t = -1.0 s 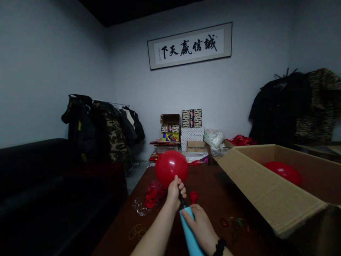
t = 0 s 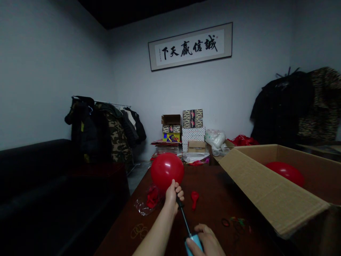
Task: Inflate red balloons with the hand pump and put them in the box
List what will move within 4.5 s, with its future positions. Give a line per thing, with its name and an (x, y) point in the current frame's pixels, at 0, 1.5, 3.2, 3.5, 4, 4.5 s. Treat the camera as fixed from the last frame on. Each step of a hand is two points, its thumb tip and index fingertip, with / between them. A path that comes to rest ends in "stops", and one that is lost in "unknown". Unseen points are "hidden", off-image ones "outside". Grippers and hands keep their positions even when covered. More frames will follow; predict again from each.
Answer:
inflated red balloon: (167, 170) (161, 170) (163, 166) (168, 161) (173, 167) (168, 163)
blue and black hand pump: (192, 240) (195, 240) (192, 235) (190, 227) (188, 229) (194, 232)
left hand: (175, 177)/(176, 186) (172, 169)/(173, 178) (172, 169)/(174, 178) (178, 172)/(179, 181) (179, 173)/(180, 183) (176, 169)/(177, 179)

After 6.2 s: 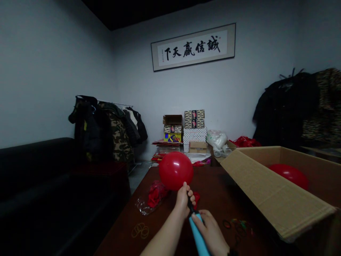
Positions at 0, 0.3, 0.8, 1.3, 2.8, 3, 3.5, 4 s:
inflated red balloon: (176, 171) (179, 174) (175, 171) (166, 173) (163, 174) (166, 175) (179, 167) (164, 166)
blue and black hand pump: (197, 229) (196, 234) (200, 249) (199, 244) (196, 236) (194, 231) (196, 231) (198, 244)
left hand: (185, 182)/(187, 191) (185, 183)/(188, 193) (182, 177)/(183, 186) (179, 175)/(180, 185) (176, 174)/(178, 184) (180, 177)/(182, 187) (183, 175)/(185, 184) (177, 172)/(179, 181)
right hand: (193, 216)/(193, 218) (192, 220)/(194, 224) (197, 245)/(200, 249) unknown

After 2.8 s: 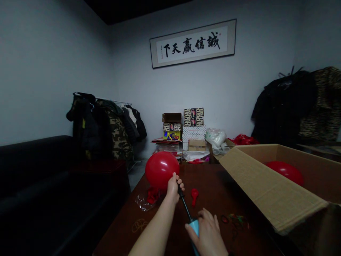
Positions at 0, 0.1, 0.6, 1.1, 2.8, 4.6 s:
inflated red balloon: (163, 170) (165, 171) (178, 163) (164, 162) (168, 160) (159, 168)
blue and black hand pump: (194, 228) (192, 223) (194, 223) (196, 234) (196, 237) (199, 238)
left hand: (175, 169)/(177, 179) (179, 173)/(181, 182) (182, 170)/(184, 180) (176, 167)/(178, 176) (177, 167)/(179, 176) (172, 168)/(174, 177)
right hand: (187, 224)/(194, 221) (186, 214)/(193, 211) (189, 220)/(194, 216) (190, 232)/(195, 226) (189, 236)/(195, 230) (193, 238)/(198, 232)

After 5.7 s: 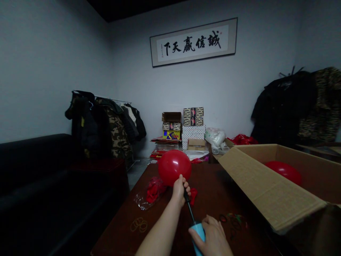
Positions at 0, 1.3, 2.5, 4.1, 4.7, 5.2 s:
inflated red balloon: (174, 168) (174, 161) (164, 165) (173, 177) (175, 167) (174, 157)
blue and black hand pump: (197, 231) (192, 224) (200, 240) (197, 237) (193, 230) (199, 238)
left hand: (182, 172)/(184, 181) (182, 174)/(184, 183) (174, 166)/(176, 175) (181, 178)/(184, 188) (184, 180)/(187, 191) (179, 167)/(182, 176)
right hand: (192, 229)/(198, 227) (186, 213)/(191, 208) (193, 237)/(199, 234) unknown

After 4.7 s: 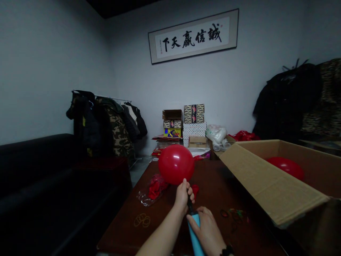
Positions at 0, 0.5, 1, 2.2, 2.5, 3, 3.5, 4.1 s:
inflated red balloon: (176, 164) (175, 155) (163, 163) (171, 160) (165, 159) (164, 163) (176, 162) (166, 155)
blue and black hand pump: (195, 226) (201, 234) (203, 236) (198, 229) (198, 240) (195, 230) (192, 224) (197, 232)
left hand: (185, 178)/(188, 188) (180, 164)/(183, 174) (175, 161)/(178, 170) (180, 170)/(183, 179) (174, 164)/(176, 174) (174, 167)/(177, 176) (181, 174)/(183, 183) (174, 165)/(176, 174)
right hand: (190, 216)/(194, 216) (195, 232)/(202, 223) (195, 233)/(202, 227) (193, 226)/(198, 219) (194, 243)/(199, 231) (189, 224)/(194, 221) (185, 209)/(190, 207) (191, 233)/(197, 223)

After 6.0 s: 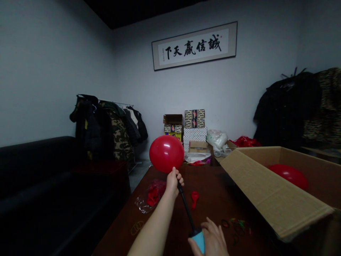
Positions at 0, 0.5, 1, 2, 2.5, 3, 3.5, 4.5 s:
inflated red balloon: (167, 154) (164, 165) (171, 164) (157, 156) (163, 179) (156, 184) (168, 184) (176, 193)
blue and black hand pump: (197, 238) (196, 247) (194, 232) (195, 242) (195, 233) (192, 224) (193, 224) (195, 239)
left hand: (175, 164)/(177, 174) (173, 166)/(175, 175) (183, 177)/(185, 188) (173, 174)/(175, 183) (171, 194)/(173, 207) (174, 203)/(178, 211) (177, 204)/(182, 214) (188, 220)/(193, 232)
right hand: (191, 238)/(197, 231) (189, 244)/(194, 237) (187, 212)/(191, 211) (195, 224)/(199, 233) (192, 209)/(198, 218) (189, 201)/(195, 212) (188, 204)/(196, 212) (229, 245)/(224, 240)

